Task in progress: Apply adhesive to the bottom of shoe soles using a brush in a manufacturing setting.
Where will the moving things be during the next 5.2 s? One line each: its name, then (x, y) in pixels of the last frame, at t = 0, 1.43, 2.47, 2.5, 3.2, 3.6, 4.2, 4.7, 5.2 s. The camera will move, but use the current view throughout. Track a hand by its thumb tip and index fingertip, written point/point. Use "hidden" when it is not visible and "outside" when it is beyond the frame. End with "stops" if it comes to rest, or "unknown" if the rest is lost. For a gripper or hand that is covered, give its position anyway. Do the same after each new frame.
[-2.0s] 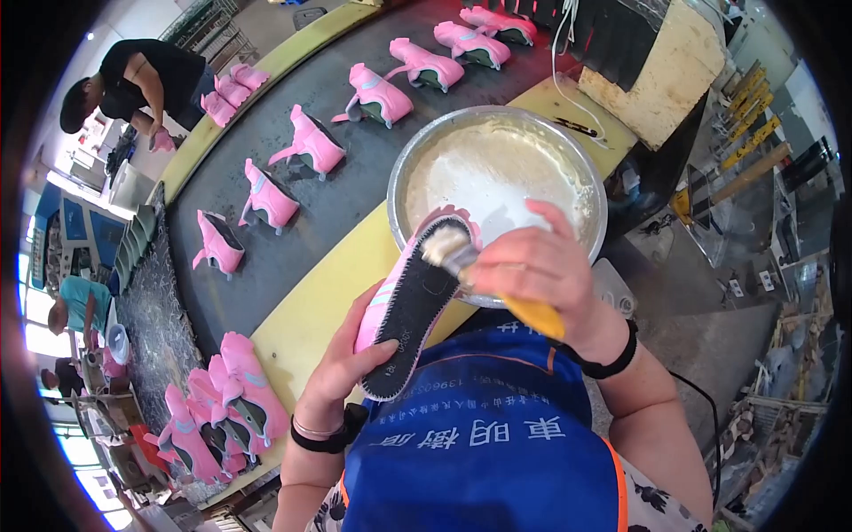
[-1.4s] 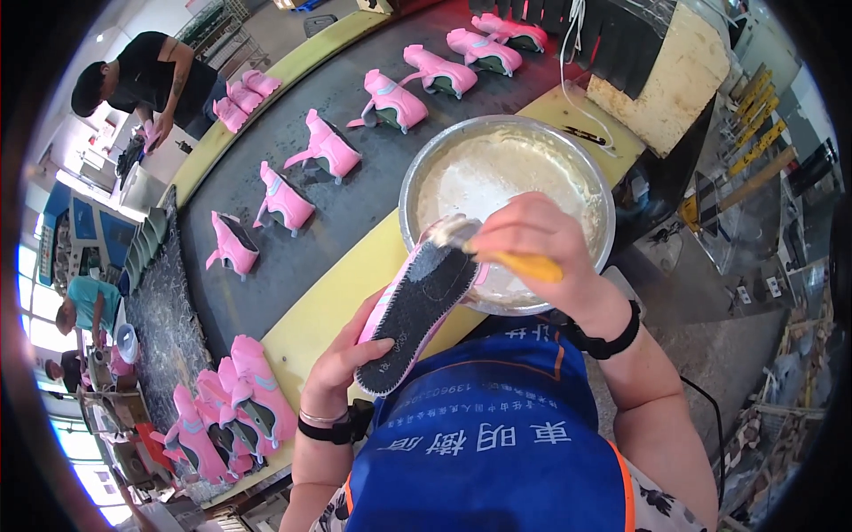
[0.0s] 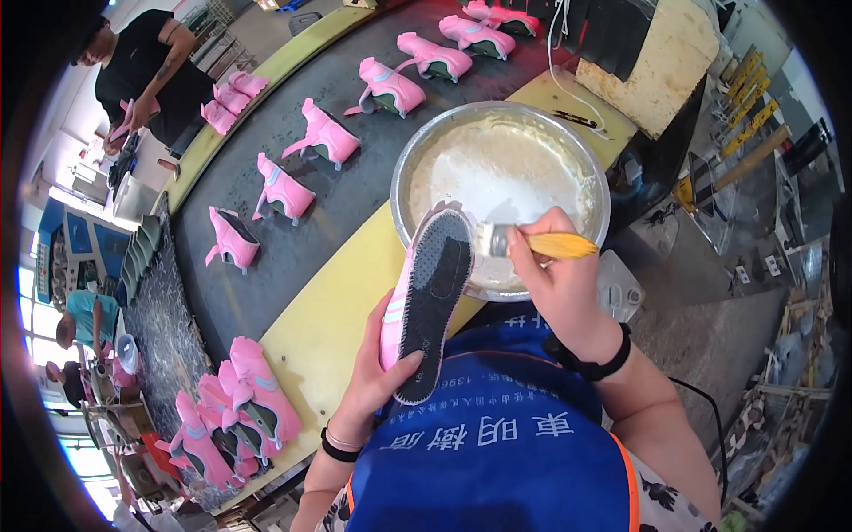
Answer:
yellow-handled glue brush: (530, 243) (546, 259) (538, 255) (538, 257) (541, 257) (541, 258) (540, 257) (546, 256) (532, 267)
pink shoe with black sole: (429, 306) (382, 301) (285, 329) (284, 329) (213, 281) (221, 275) stops
left hand: (422, 356)/(396, 292) (355, 350)/(383, 316) (261, 359)/(296, 328) (260, 361)/(295, 329) (218, 279)/(200, 289) (248, 293)/(239, 287) (248, 345)/(244, 355) (205, 316)/(180, 345) (217, 330)/(211, 334)
right hand: (511, 238)/(529, 249) (531, 250)/(542, 255) (524, 247)/(532, 253) (527, 247)/(534, 252) (538, 248)/(545, 255) (534, 249)/(540, 255) (535, 248)/(542, 256) (539, 247)/(547, 256) (527, 261)/(534, 265)

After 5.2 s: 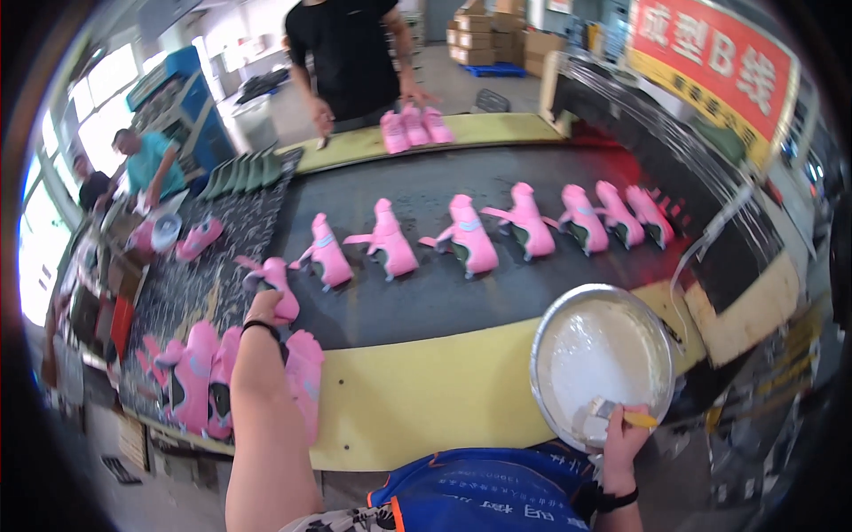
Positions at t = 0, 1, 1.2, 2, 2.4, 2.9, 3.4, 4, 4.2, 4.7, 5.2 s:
yellow-handled glue brush: (620, 414) (646, 398) (638, 396) (634, 390) (575, 421) (583, 402) (595, 390) (573, 442) (590, 419) (561, 435) (580, 385)
pink shoe with black sole: (277, 287) (418, 390) (440, 381) (575, 421) (573, 416) (568, 415) (561, 420) (547, 427) (540, 430) (525, 431) (524, 437)
left hand: (287, 293)/(273, 290) (416, 415)/(366, 380) (415, 418)/(374, 365) (486, 436)/(498, 393) (487, 430)/(496, 392) (478, 424)/(494, 388) (476, 444)/(485, 392) (470, 451)/(476, 401) (465, 451)/(473, 403) (459, 451)/(466, 402) (456, 452)/(465, 403)
right hand: (619, 409)/(622, 413) (648, 393)/(649, 390) (631, 393)/(635, 392) (626, 391)/(631, 384) (575, 426)/(569, 422) (579, 409)/(580, 399) (588, 382)/(593, 389) (564, 432)/(571, 445) (579, 412)/(584, 427) (555, 422)/(563, 435) (569, 381)/(577, 386)

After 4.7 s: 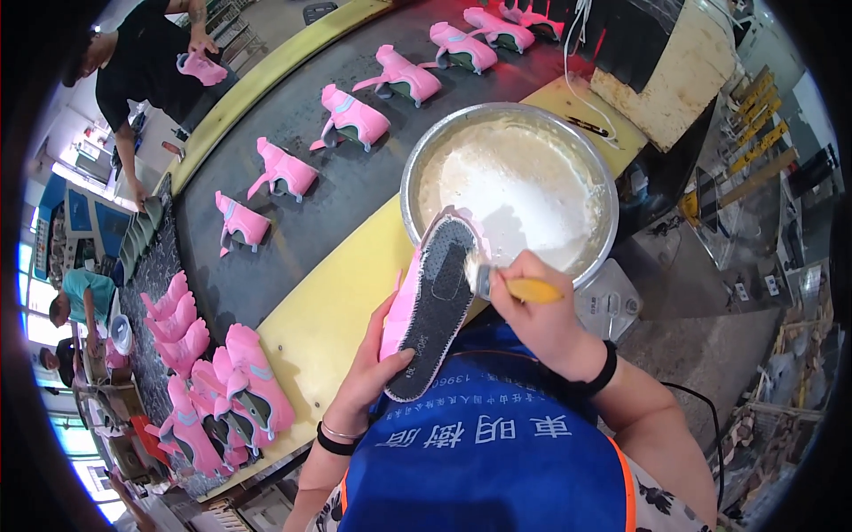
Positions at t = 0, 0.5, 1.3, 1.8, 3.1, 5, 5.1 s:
yellow-handled glue brush: (513, 285) (506, 214) (549, 243) (550, 244) (556, 249) (487, 273) (480, 280)
pink shoe with black sole: (430, 306) (432, 310) (228, 281) (221, 259) (236, 239) stops
pink shoe with black sole: (258, 380) (258, 380) (258, 380) (258, 380) (246, 354) (406, 291) (406, 290)
left hand: (414, 354)/(400, 295) (412, 357)/(400, 296) (228, 278)/(241, 276) (256, 273)/(246, 257) (271, 359)/(244, 351) (383, 335)/(385, 277) (383, 334)/(385, 277)
right hand: (495, 272)/(514, 284) (487, 215)/(504, 217) (543, 238)/(548, 239) (543, 239)/(549, 240) (550, 243)/(556, 242) (504, 267)/(488, 262) (494, 278)/(476, 275)

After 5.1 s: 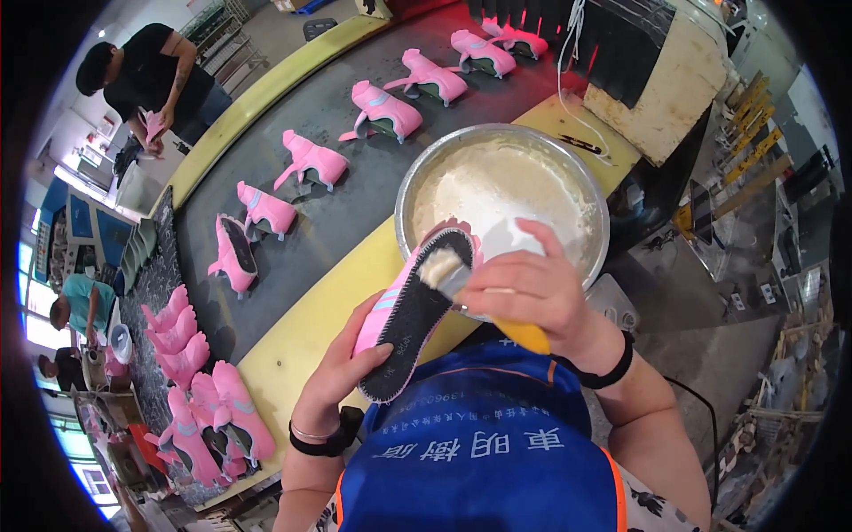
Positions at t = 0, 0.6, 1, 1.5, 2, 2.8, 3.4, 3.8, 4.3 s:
yellow-handled glue brush: (485, 301) (492, 251) (497, 222) (495, 232) (507, 270) (474, 304) (474, 217) (505, 243) (548, 255)
pink shoe with black sole: (414, 311) (411, 308) (414, 308) (418, 312) (420, 313) (417, 315) (414, 317) (418, 310) (370, 330)
left hand: (390, 351)/(390, 294) (379, 346)/(391, 295) (383, 349)/(390, 295) (397, 359)/(389, 302) (401, 361)/(388, 305) (399, 361)/(390, 305) (387, 357)/(386, 302) (391, 361)/(382, 301) (341, 374)/(374, 357)
right hand: (498, 298)/(481, 296) (485, 259)/(482, 247) (484, 230)/(488, 221) (485, 228)/(502, 238) (490, 264)/(507, 272) (458, 299)/(480, 303) (462, 214)/(476, 213) (497, 236)/(510, 244) (538, 247)/(548, 250)

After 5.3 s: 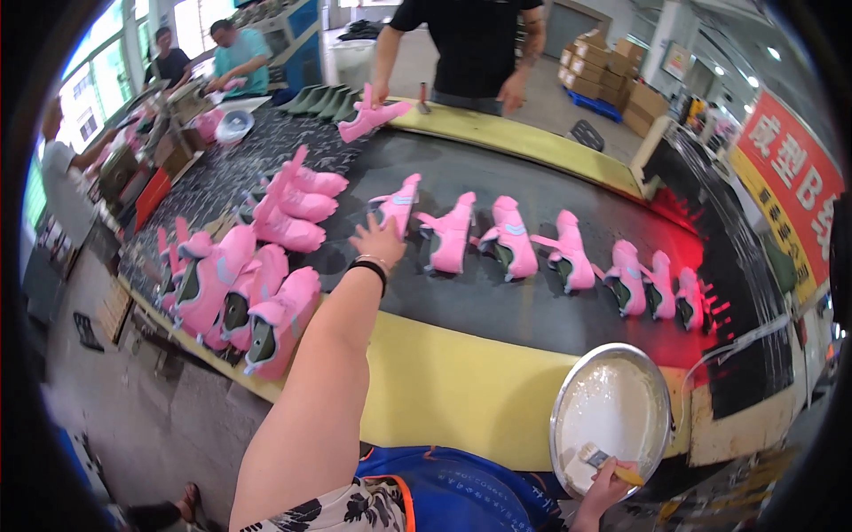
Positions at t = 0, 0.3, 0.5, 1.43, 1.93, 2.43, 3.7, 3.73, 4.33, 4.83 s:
yellow-handled glue brush: (612, 467) (610, 466) (610, 465) (597, 467) (604, 464) (614, 446) (597, 441) (597, 443) (596, 434) (592, 442)
pink shoe with black sole: (397, 209) (423, 216) stops
pink shoe with black sole: (288, 230) (288, 230) (289, 231) (418, 364) (396, 370) (429, 380) (513, 431) (513, 431) (507, 427) (501, 435)
left hand: (401, 246)/(389, 217) (331, 204)/(320, 192) (284, 199)/(273, 198) (398, 285)/(395, 305) (384, 393)/(369, 327) (398, 401)/(409, 375) (505, 426)/(519, 409) (505, 425)/(519, 409) (496, 418)/(513, 405) (473, 448)/(505, 407)
right hand: (613, 460)/(614, 466) (608, 457)/(608, 463) (609, 455)/(606, 463) (596, 459)/(599, 466) (604, 456)/(608, 463) (610, 444)/(614, 446) (592, 442)/(594, 437) (592, 444)/(594, 439) (589, 436)/(594, 432) (592, 433)/(596, 444)

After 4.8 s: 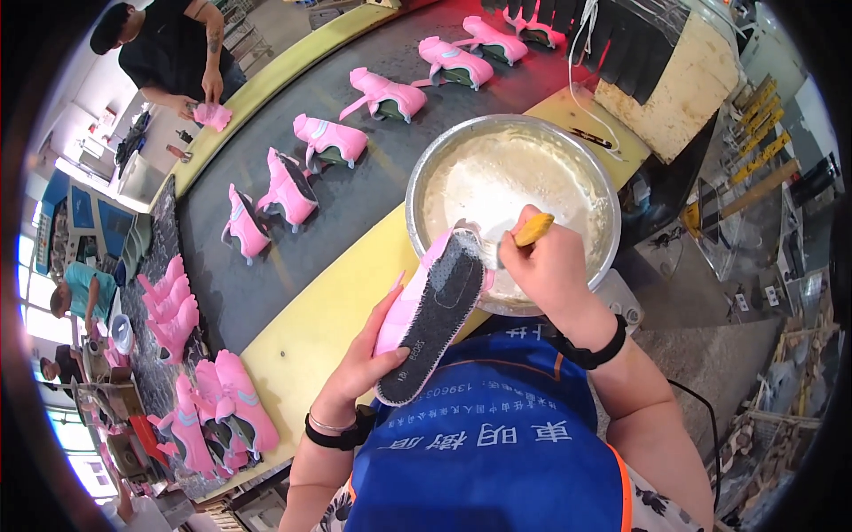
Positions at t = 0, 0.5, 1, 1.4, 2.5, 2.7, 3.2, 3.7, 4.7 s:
yellow-handled glue brush: (514, 239) (519, 282) (505, 306) (493, 233) (474, 261) (534, 253) (545, 257) (546, 256) (546, 249)
pink shoe with black sole: (429, 314) (433, 319) (430, 321) (423, 323) (407, 328) (387, 337) (233, 310) (219, 253) (214, 263)
left hand: (405, 355)/(406, 289) (418, 363)/(401, 298) (415, 362)/(398, 295) (404, 362)/(393, 294) (398, 365)/(389, 344) (381, 388)/(392, 350) (234, 319)/(250, 317) (244, 273)/(226, 257) (206, 418)/(173, 407)
right hand: (502, 232)/(519, 237) (505, 276)/(523, 285) (486, 300)/(503, 304) (478, 236)/(494, 237) (465, 259)/(479, 263) (521, 245)/(528, 250) (538, 253)/(543, 257) (541, 253)/(546, 256) (545, 242)/(545, 232)

